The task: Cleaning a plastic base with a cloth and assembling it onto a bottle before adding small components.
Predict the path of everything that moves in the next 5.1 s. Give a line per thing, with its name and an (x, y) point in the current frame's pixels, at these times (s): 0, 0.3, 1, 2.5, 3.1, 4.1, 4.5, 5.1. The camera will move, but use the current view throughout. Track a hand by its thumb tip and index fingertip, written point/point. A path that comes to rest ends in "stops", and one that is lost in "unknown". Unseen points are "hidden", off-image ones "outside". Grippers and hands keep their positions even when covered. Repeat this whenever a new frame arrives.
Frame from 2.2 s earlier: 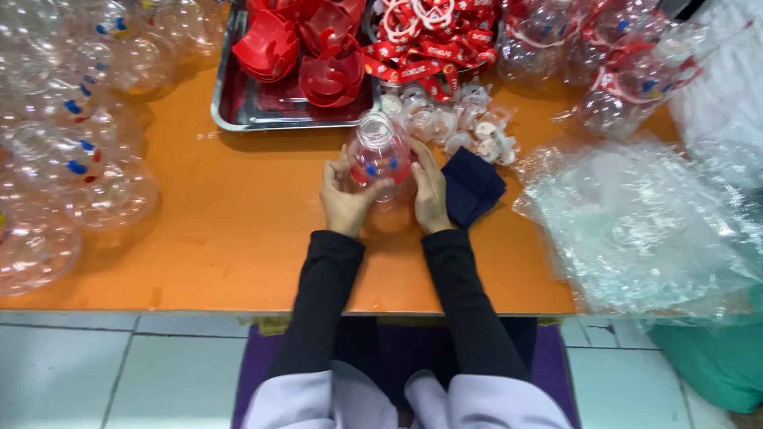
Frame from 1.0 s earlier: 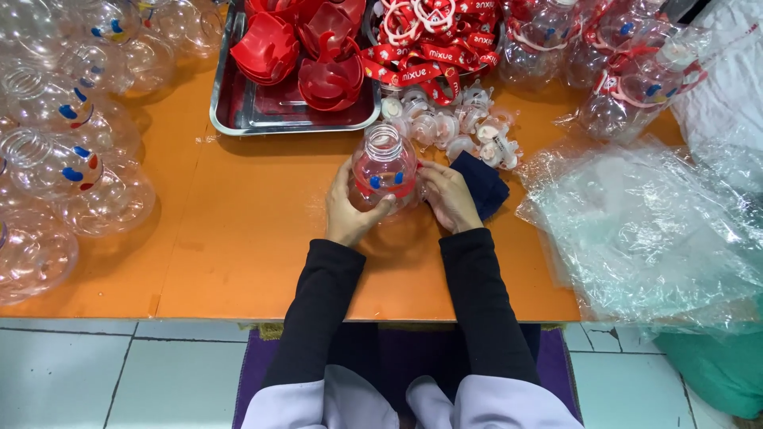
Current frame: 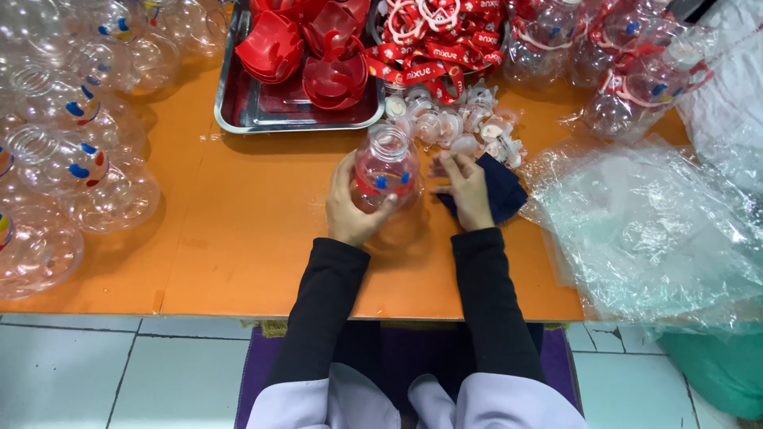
white cap with clear crown: hidden hidden hidden (470, 153) (471, 158) (402, 144) stops
left hand: (395, 198)/(359, 153) (406, 206)/(365, 156) (403, 204)/(368, 159) (408, 208)/(377, 156) (417, 221)/(380, 152) (416, 216)/(383, 157) stops
right hand: (442, 152)/(434, 158) (430, 162)/(401, 152) (397, 198)/(406, 152) (454, 154)/(488, 131) (464, 167)/(475, 140) (393, 164)/(380, 113) (400, 174)/(376, 113) (382, 149)/(402, 132)

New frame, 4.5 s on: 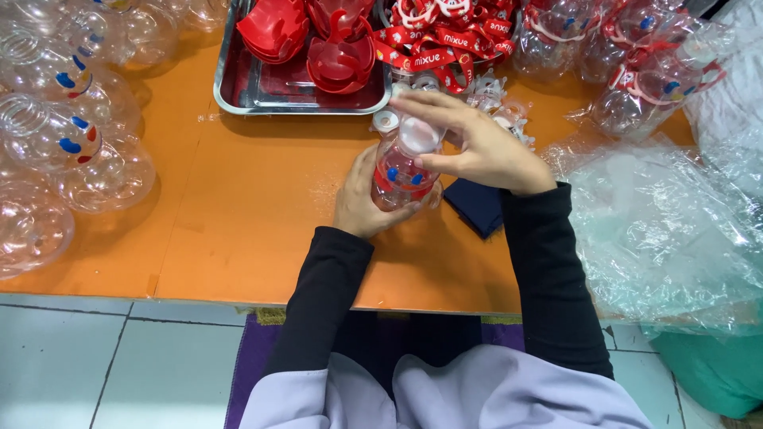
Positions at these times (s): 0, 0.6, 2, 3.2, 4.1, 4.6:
clear snowman bottle with red collar: (404, 172) (394, 174) (405, 172) (389, 154) (388, 161) (396, 167)
white cap with clear crown: hidden hidden hidden hidden (443, 114) (410, 112)
left hand: (423, 207)/(391, 145) (422, 201)/(389, 140) (424, 202)/(392, 142) (408, 191)/(347, 133) (404, 191)/(354, 132) (422, 197)/(363, 139)
right hand: (413, 162)/(392, 96) (394, 136)/(415, 119) (397, 143)/(429, 108) (451, 137)/(460, 94) (456, 101)/(458, 100) (421, 94)/(413, 86)

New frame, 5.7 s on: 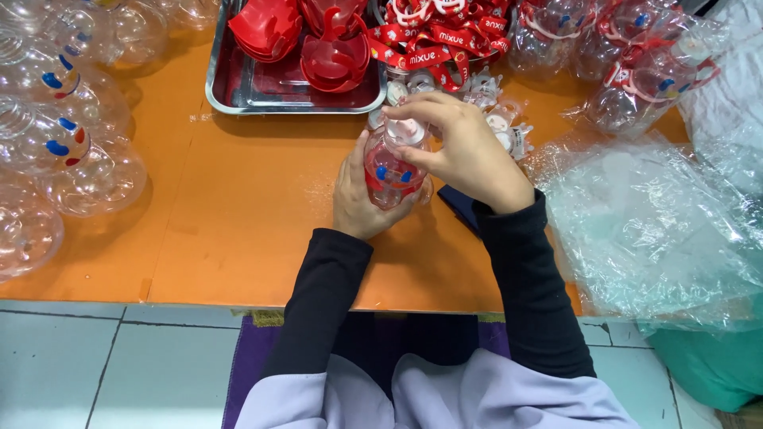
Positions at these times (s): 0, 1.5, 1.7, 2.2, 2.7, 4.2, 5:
clear snowman bottle with red collar: (393, 170) (391, 170) (387, 172) (393, 169) (389, 171) (401, 165) (408, 155)
white cap with clear crown: (404, 129) (405, 128) (402, 129) (403, 130) (403, 129) (411, 128) (421, 117)
left hand: (417, 194)/(365, 136) (422, 191)/(364, 134) (423, 195)/(366, 134) (421, 193)/(363, 135) (422, 193)/(365, 132) (399, 192)/(368, 135) (417, 199)/(372, 150)
right hand: (395, 152)/(384, 114) (379, 145)/(399, 89) (378, 138)/(407, 89) (388, 149)/(386, 100) (384, 138)/(399, 102) (419, 189)/(444, 143) (426, 187)/(442, 153)

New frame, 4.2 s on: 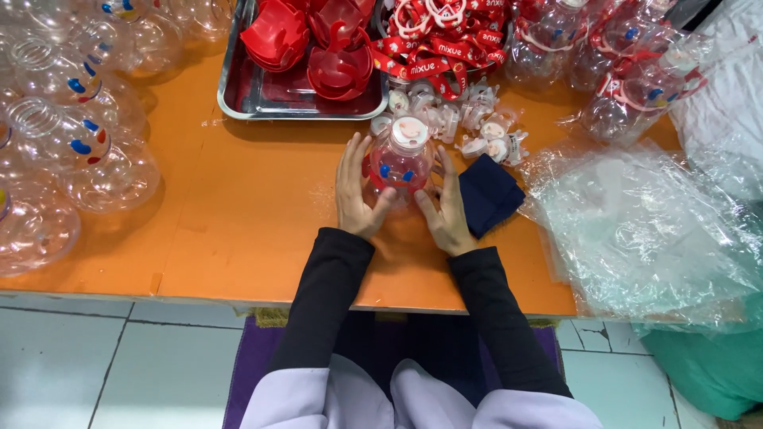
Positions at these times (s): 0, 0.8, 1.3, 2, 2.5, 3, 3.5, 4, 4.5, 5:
clear snowman bottle with red collar: (399, 167) (406, 158) (391, 151) (336, 130) stops
white cap with clear crown: (409, 132) (419, 122) (398, 115) (332, 89) stops
red lanyard with white ring: hidden hidden hidden hidden hidden hidden (448, 40) (458, 43) (443, 70) (446, 160)
left hand: (397, 192)/(369, 138) (414, 200)/(373, 153) (405, 199)/(358, 139) (421, 186)/(416, 159) (431, 164)/(424, 140) (430, 162)/(422, 137) (429, 160)/(421, 138) (429, 160)/(421, 139) (434, 162)/(412, 122) (430, 172)/(421, 138)
right hand: (417, 190)/(441, 147) (423, 189)/(439, 156) (414, 184)/(432, 148) (450, 80)/(462, 67) (439, 67)/(454, 29) (443, 48)/(447, 19) (444, 51)/(450, 42) (472, 29)/(478, 26) (490, 59)/(484, 51) (519, 140)/(513, 128)

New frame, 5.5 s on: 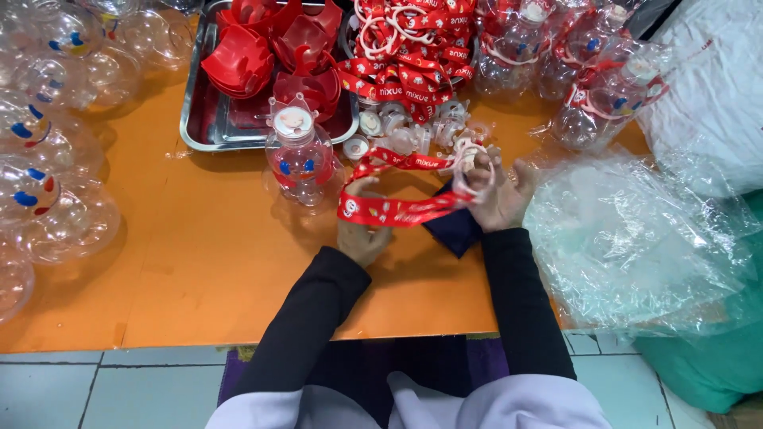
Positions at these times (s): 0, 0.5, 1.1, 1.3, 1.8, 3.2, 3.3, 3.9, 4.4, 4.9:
clear snowman bottle with red collar: (299, 161) (299, 161) (299, 161) (299, 161) (299, 161) (299, 161) (299, 161) (310, 158) (368, 202) (313, 175)
white cap with clear crown: (292, 122) (292, 122) (292, 122) (292, 122) (292, 122) (292, 122) (292, 122) (300, 117) (374, 168) (307, 136)
red lanyard with white ring: (405, 197) (391, 207) (425, 220) (402, 210) (385, 222) (373, 226) (374, 228) (407, 196) (436, 96) (428, 184)
left hand: (390, 212)/(371, 177) (268, 225)/(278, 243) (349, 242)/(352, 253) (305, 224)/(297, 244) (350, 246)/(335, 239) (391, 225)/(379, 224) (390, 225)/(376, 223) (347, 190)/(273, 139) (397, 231)/(342, 178) (345, 198)/(281, 163)
right hand: (516, 164)/(497, 161) (519, 161)/(498, 153) (546, 150)/(535, 162) (528, 154)/(518, 152) (450, 172)/(450, 158) (414, 212)/(410, 221) (427, 210)/(422, 219) (482, 141)/(468, 128) (445, 21)/outside (459, 149)/(440, 141)

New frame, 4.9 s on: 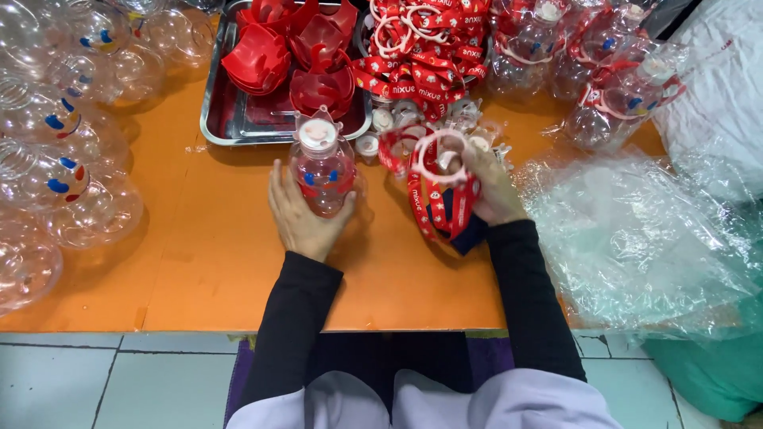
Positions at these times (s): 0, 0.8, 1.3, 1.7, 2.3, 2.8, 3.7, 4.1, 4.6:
red lanyard with white ring: (435, 182) (415, 224) (420, 217) (410, 221) (395, 232) (367, 243) (388, 209) (388, 217) (404, 225)
left hand: (353, 196)/(292, 160) (387, 243)/(376, 226) (367, 244)/(362, 209) (359, 233)/(350, 223) (364, 238)/(354, 239) (310, 229)/(298, 216) (294, 212)/(298, 205) (296, 214)/(284, 201) (328, 249)/(320, 247)
right hand: (465, 148)/(448, 140) (423, 247)/(407, 231) (483, 188)/(481, 206) (468, 188)/(472, 185) (446, 222)/(435, 212) (443, 226)/(432, 226) (511, 191)/(505, 183) (498, 197)/(498, 201) (525, 190)/(517, 191)

